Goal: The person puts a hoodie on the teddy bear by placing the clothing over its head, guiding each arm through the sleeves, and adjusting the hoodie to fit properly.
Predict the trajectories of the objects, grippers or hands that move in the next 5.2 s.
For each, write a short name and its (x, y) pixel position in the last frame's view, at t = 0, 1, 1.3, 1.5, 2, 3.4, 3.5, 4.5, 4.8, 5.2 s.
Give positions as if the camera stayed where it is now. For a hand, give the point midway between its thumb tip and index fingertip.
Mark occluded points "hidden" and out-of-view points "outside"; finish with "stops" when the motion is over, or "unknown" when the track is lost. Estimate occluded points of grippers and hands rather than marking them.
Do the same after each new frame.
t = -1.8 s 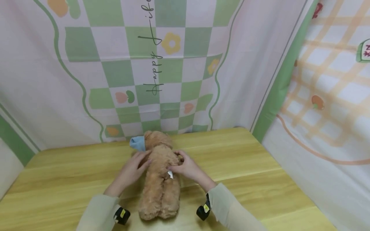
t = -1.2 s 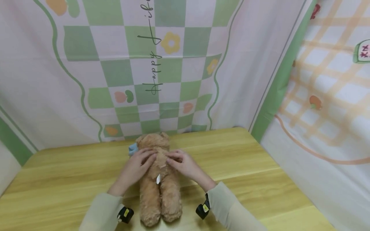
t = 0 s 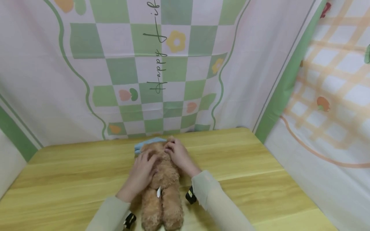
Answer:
light blue hoodie: (147, 143) (157, 142) (158, 144) (158, 146) (160, 148) (164, 148) (164, 148) stops
left hand: (167, 163) (163, 156) (164, 159) (164, 161) (165, 158) (164, 154) stops
right hand: (172, 149) (174, 150) (174, 154) (174, 157) (175, 157) (176, 153) stops

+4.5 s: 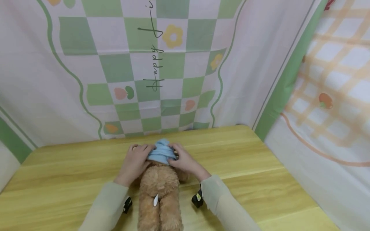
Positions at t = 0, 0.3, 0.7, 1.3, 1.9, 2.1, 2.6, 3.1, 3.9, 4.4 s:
light blue hoodie: (161, 153) (161, 153) (159, 153) (161, 154) (160, 155) (160, 155) (160, 158) (168, 161) (170, 157) (168, 156)

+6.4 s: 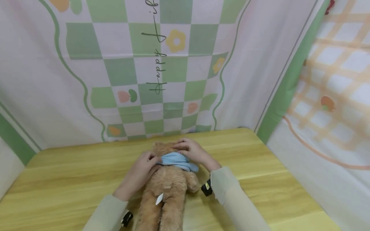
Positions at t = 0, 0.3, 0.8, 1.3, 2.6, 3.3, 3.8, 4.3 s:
brown teddy bear: (168, 184) (170, 183) (170, 182) (169, 178) (167, 179) (166, 177) (166, 176) (168, 175)
light blue hoodie: (175, 160) (176, 158) (173, 155) (171, 151) (169, 156) (167, 156) stops
left hand: (170, 164) (171, 165) (174, 166) (174, 165) (167, 175) (163, 175) (162, 173) (164, 175)
right hand: (182, 149) (184, 148) (189, 163) (188, 157) (190, 171) (191, 172) (184, 169) (187, 168)

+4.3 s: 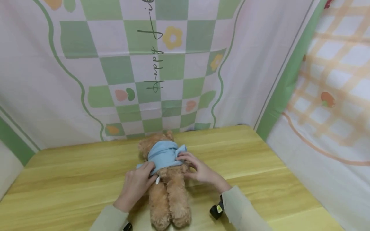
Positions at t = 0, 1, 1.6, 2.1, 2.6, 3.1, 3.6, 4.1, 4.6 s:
left hand: (163, 174) (174, 170) (174, 167) (179, 169) (167, 168) (165, 166) (162, 167) (161, 167) (159, 175)
right hand: (186, 166) (188, 165) (191, 166) (187, 161) (180, 137) (173, 139) (168, 139) (175, 139) (181, 137)

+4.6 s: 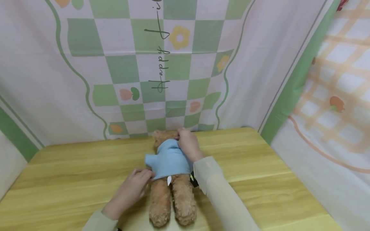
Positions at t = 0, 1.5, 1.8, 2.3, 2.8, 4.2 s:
left hand: (162, 176) (170, 179) (170, 177) (164, 176) (166, 182) (162, 176)
right hand: (185, 138) (177, 154) (177, 149) (178, 151) (181, 148) (185, 162)

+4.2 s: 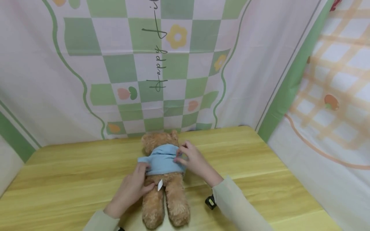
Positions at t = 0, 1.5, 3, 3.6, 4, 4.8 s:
left hand: (161, 175) (166, 170) (167, 167) (169, 167) (170, 168) (166, 172)
right hand: (183, 160) (190, 169) (183, 168) stops

